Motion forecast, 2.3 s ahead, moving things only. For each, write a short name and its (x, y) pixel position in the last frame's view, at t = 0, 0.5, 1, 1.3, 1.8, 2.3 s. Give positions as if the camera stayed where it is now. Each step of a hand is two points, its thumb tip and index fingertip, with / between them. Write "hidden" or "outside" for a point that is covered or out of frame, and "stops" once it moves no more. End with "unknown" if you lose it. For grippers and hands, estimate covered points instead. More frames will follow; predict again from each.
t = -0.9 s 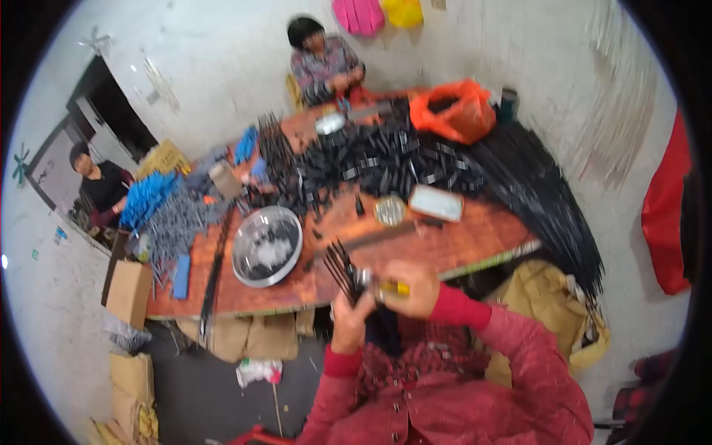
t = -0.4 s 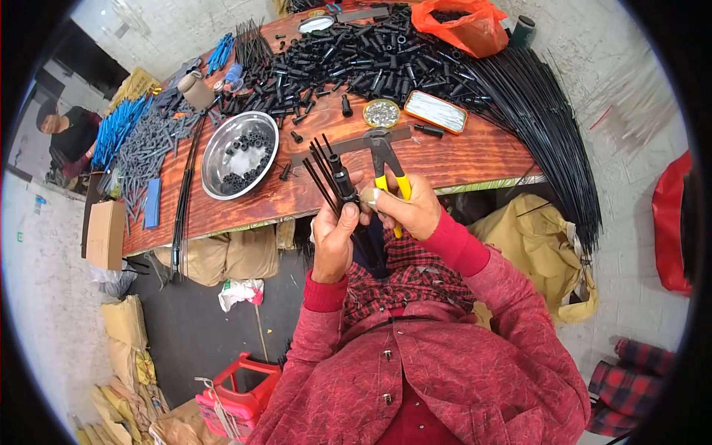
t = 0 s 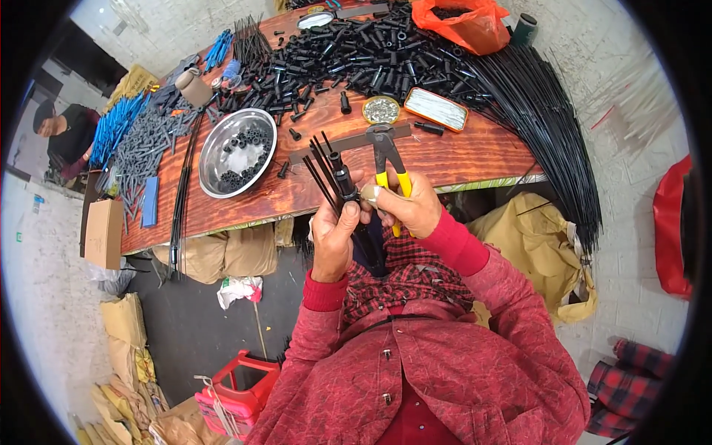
right hand: (371, 191)/(367, 198) (374, 191)/(369, 200) (375, 194)/(371, 195) (375, 194)/(370, 196) (372, 194)/(369, 197) (376, 197)/(374, 183)

